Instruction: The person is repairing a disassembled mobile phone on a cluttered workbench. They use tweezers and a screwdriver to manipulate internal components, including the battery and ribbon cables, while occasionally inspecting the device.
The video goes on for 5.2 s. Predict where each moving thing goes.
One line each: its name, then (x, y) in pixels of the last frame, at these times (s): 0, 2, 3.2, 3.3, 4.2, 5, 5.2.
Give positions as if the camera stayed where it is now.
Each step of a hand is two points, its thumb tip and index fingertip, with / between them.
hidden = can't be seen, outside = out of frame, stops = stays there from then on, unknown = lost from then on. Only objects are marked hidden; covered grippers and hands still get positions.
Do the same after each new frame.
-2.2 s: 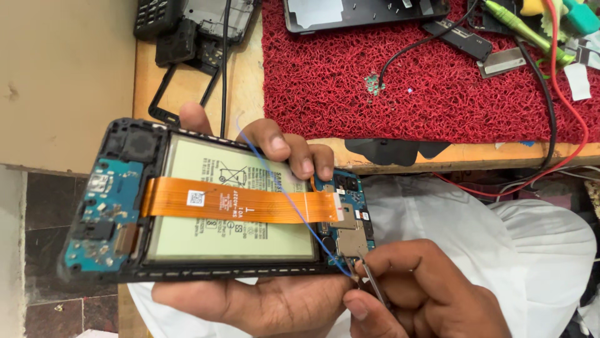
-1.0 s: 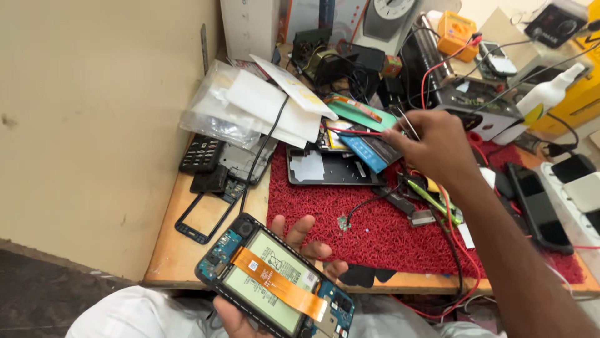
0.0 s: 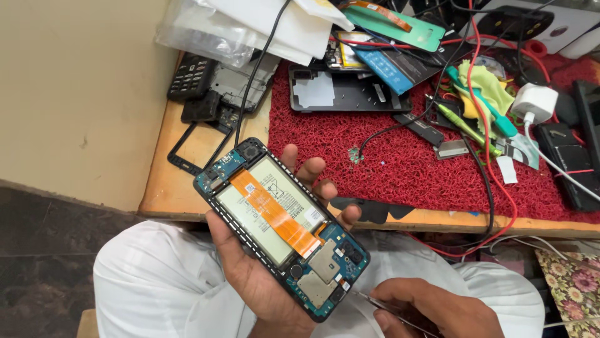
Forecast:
opened smartphone with orange ribbon cable: (281, 228) (225, 244) (271, 234) (275, 234) (304, 231) (324, 239) (325, 242)
metal tweezers: (394, 314) hidden (403, 281) (408, 287) (404, 275) (427, 336) outside
left hand: (205, 216)/(286, 150) (127, 286)/(209, 159) (180, 241)/(312, 159) (177, 233)/(314, 157) (228, 196)/(343, 164) (251, 185)/(352, 168) (246, 186)/(352, 168)

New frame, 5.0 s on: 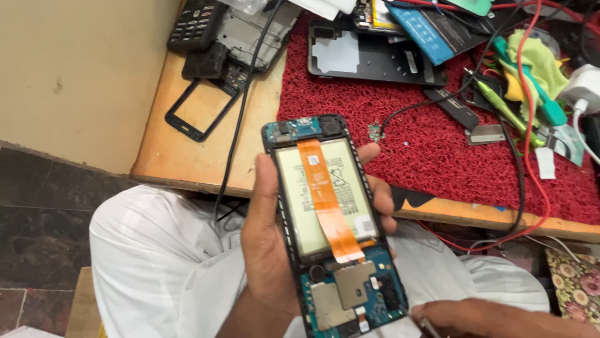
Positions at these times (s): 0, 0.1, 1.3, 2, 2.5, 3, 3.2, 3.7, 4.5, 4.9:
opened smartphone with orange ribbon cable: (333, 225) (333, 229) (345, 240) (311, 233) (296, 268) outside (382, 331) (386, 323) (384, 320) (377, 322)
metal tweezers: (424, 326) (404, 329) (440, 324) (433, 302) (428, 285) (466, 303) (494, 320) outside (454, 334) outside
left hand: (255, 157)/(372, 147) (249, 158)/(372, 148) (268, 165)/(398, 165) (241, 201)/(334, 149) (259, 280)/(291, 173) (363, 320)/(372, 287) (369, 321)/(376, 296) (378, 326)/(380, 296) (374, 319)/(376, 287) (372, 319)/(373, 292)
right hand: (449, 333)/(433, 320) outside/(428, 331) outside/(436, 302) (384, 337)/(385, 322) (409, 295)/(396, 250) (439, 336)/(415, 288) (455, 332)/(446, 284) (462, 335)/(466, 314) (431, 321)/(435, 292) outside/(441, 315)

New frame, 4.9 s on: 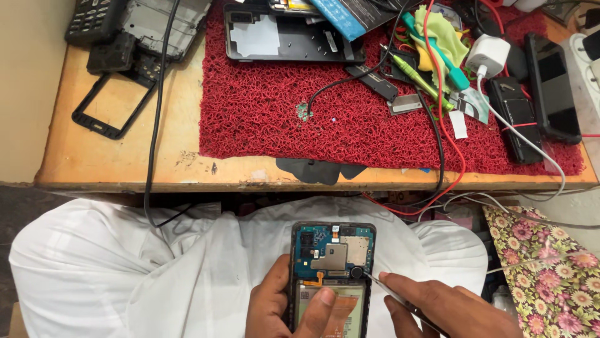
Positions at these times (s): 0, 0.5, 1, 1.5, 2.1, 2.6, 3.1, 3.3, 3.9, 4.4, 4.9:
opened smartphone with orange ribbon cable: (331, 291) (321, 294) (322, 295) (325, 297) (337, 293) (335, 291) (285, 239) (285, 218) (305, 164) (310, 151) (301, 134)
metal tweezers: (405, 302) (386, 276) (394, 274) (401, 274) (393, 268) (403, 266) (380, 55) (379, 52) (372, 58) stops
green precision screwdriver: (419, 81) (419, 81) (419, 81) (419, 81) (419, 81) (419, 81) (419, 81) (419, 81) (459, 85) (487, 44) (457, 123)
left hand: (325, 288)/(325, 264) (315, 293)/(309, 256) (317, 293)/(315, 260) (322, 294)/(321, 255) (333, 293)/(333, 262) (327, 293)/(327, 266) (282, 249)/(278, 224) (278, 225)/(273, 195) (295, 181)/(281, 142) (306, 168)/(272, 132) (315, 181)/(270, 134)
right hand: (396, 303)/(388, 274) (408, 300)/(388, 269) (409, 297)/(393, 266) (402, 292)/(393, 265) (402, 281)/(393, 259) (409, 275)/(400, 247) (363, 106)/(360, 101) (363, 97)/(359, 77) (452, 94)/(451, 68) (552, 21)/(553, 8) (447, 135)/(447, 102)

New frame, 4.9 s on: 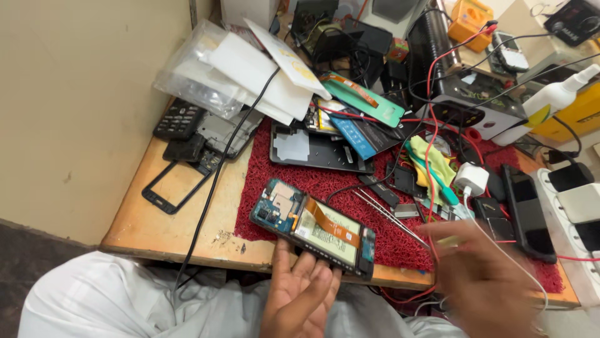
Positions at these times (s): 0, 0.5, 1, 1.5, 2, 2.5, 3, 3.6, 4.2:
opened smartphone with orange ribbon cable: (314, 228) (302, 235) (305, 228) (312, 236) (315, 224) (313, 218) (305, 203) (301, 201) (294, 198)
green precision screwdriver: (447, 242) (442, 227) (436, 211) (430, 196) (468, 199) (420, 211) (322, 158) (342, 167) (314, 167)
left hand: (323, 275)/(286, 221) (304, 273)/(291, 236) (301, 258)/(295, 224) (309, 256)/(303, 227) (316, 238)/(305, 227) (307, 235)/(294, 238) (290, 224)/(270, 183) (274, 216)/(257, 180) (266, 215)/(243, 160)
right hand: (439, 251)/(439, 222) (358, 245)/(347, 210) (353, 215)/(301, 182) (398, 195)/(401, 179) (445, 198)/(471, 174) (464, 197)/(444, 185) (320, 146)/(326, 138) (337, 151)/(346, 154) (317, 158)/(328, 145)

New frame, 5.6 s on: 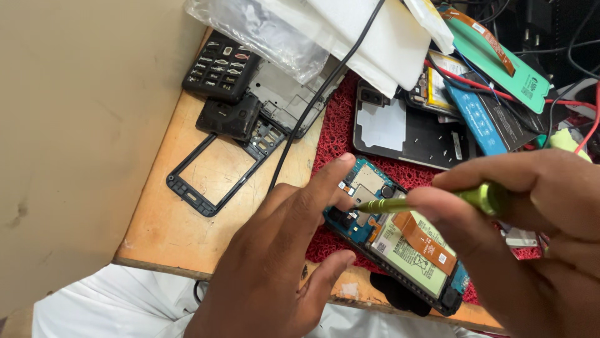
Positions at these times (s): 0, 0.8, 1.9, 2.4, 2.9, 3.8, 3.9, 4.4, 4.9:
opened smartphone with orange ribbon cable: (398, 235) (394, 241) (395, 240) (396, 239) (389, 227) (407, 251) (407, 251) (406, 246) (397, 251)
green precision screwdriver: (422, 202) (412, 203) (421, 200) (438, 235) (412, 258) (487, 276) (529, 281) (553, 255) (536, 249)
left hand: (351, 266)/(341, 155) (353, 252)/(340, 150) (345, 249)/(349, 164) (344, 249)/(346, 162) (344, 248)/(345, 159) (401, 197)/(408, 125) (423, 153)/(451, 96) (363, 246)/(408, 147) (354, 284)/(394, 168)
right hand: (420, 190)/(445, 170) (393, 220)/(400, 173) (408, 209)/(415, 160) (440, 247)/(454, 225) (414, 264)/(427, 247) (478, 280)/(501, 270) (518, 286)/(544, 279) (557, 261)/(570, 252) (527, 252)/(528, 237)

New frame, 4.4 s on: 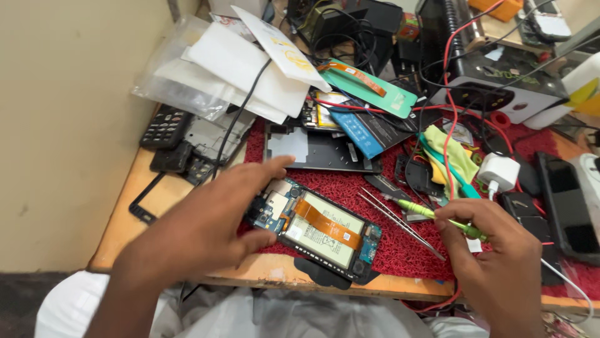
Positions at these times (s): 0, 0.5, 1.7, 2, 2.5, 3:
metal tweezers: (401, 223) (401, 223) (337, 276) (318, 276) (317, 275) (314, 271)
green precision screwdriver: (437, 217) (420, 214) (407, 228) stops
left hand: (277, 232)/(290, 152) (276, 264)/(282, 168) (273, 273)/(271, 173) (273, 273)/(270, 173) (271, 271)/(267, 170) (270, 274)/(264, 167)
right hand: (449, 224)/(454, 213) (423, 221)/(420, 208) (358, 288)/(362, 271) (331, 293)/(341, 277) (332, 289)/(344, 273) (333, 285)/(351, 282)

